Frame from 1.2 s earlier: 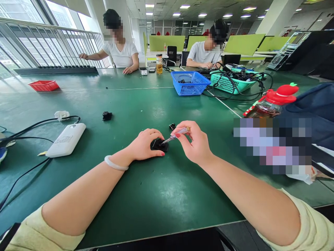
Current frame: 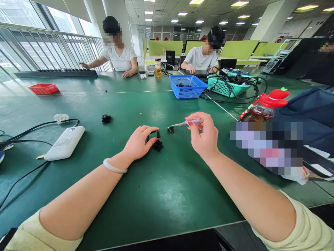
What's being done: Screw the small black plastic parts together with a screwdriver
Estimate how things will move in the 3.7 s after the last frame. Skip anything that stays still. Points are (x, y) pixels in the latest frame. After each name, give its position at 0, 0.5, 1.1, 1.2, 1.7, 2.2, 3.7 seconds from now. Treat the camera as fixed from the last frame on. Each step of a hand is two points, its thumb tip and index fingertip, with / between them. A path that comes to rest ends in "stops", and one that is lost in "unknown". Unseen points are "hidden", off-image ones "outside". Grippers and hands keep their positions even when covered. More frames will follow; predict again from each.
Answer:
clear-handled screwdriver: (187, 123) (175, 130) (177, 131) (178, 131) (177, 132) (178, 132) (174, 133)
black plastic assembly with flat base: (157, 144) (156, 145) (146, 139) (135, 135) hidden hidden (93, 135)
small black plastic part: (171, 130) (163, 135) hidden hidden hidden hidden (87, 127)
left hand: (156, 138)/(158, 130) (157, 140)/(156, 134) (148, 140)/(153, 135) (137, 137)/(142, 131) (103, 134)/(101, 123) (103, 127)/(104, 123) (83, 128)/(90, 122)
right hand: (189, 123)/(188, 119) (177, 130)/(176, 130) (181, 129)/(177, 128) (181, 129)/(177, 129) (182, 128)/(178, 128) (181, 129)/(178, 130) (178, 131)/(176, 131)

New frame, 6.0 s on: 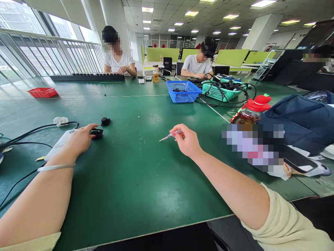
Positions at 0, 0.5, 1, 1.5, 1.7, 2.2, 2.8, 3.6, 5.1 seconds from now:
clear-handled screwdriver: (171, 135) (171, 135) (171, 135) (170, 136) (169, 135) (170, 149) (169, 165) (168, 168) (164, 170)
black plastic assembly with flat base: hidden (96, 134) (96, 134) (97, 135) (99, 135) (124, 141) (159, 149) stops
right hand: (174, 133)/(172, 133) (174, 132)/(172, 133) (174, 133)/(172, 133) (173, 133)/(171, 133) (173, 133)/(170, 133) (161, 151)/(160, 148) (156, 172)/(170, 174) (151, 174)/(167, 171) (152, 180)/(167, 176)

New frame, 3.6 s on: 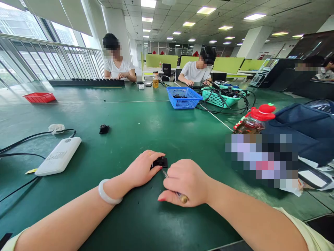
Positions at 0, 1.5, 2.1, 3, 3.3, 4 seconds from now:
right hand: (157, 196)/(173, 189) (157, 200)/(173, 195) (158, 203)/(171, 195) (157, 209)/(173, 193) stops

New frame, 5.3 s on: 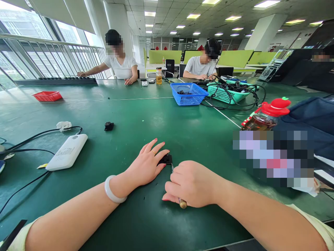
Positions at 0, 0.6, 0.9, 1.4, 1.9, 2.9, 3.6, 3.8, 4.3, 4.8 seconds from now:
clear-handled screwdriver: (177, 184) (176, 186) (175, 185) (175, 184) (172, 187) (171, 183) (186, 165) (186, 165) (185, 168) (174, 185)
right hand: (164, 197)/(179, 191) (163, 203)/(180, 194) (163, 202)/(178, 194) (164, 198)/(179, 192) (165, 198)/(177, 195) (167, 193)/(176, 190) (185, 164)/(184, 169) (184, 164)/(185, 169) (180, 167)/(183, 173) (167, 195)/(176, 190)

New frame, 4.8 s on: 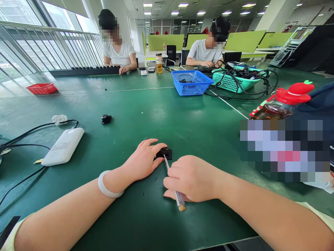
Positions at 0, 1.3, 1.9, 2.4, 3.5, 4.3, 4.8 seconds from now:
clear-handled screwdriver: (173, 181) (186, 149) (189, 138) (189, 137) (186, 138) (191, 136) (188, 138)
right hand: (166, 192)/(175, 186) (178, 149)/(184, 151) (184, 131)/(189, 137) (184, 127)/(193, 137) (183, 128)/(192, 136) (188, 125)/(198, 136) (187, 127)/(195, 136)

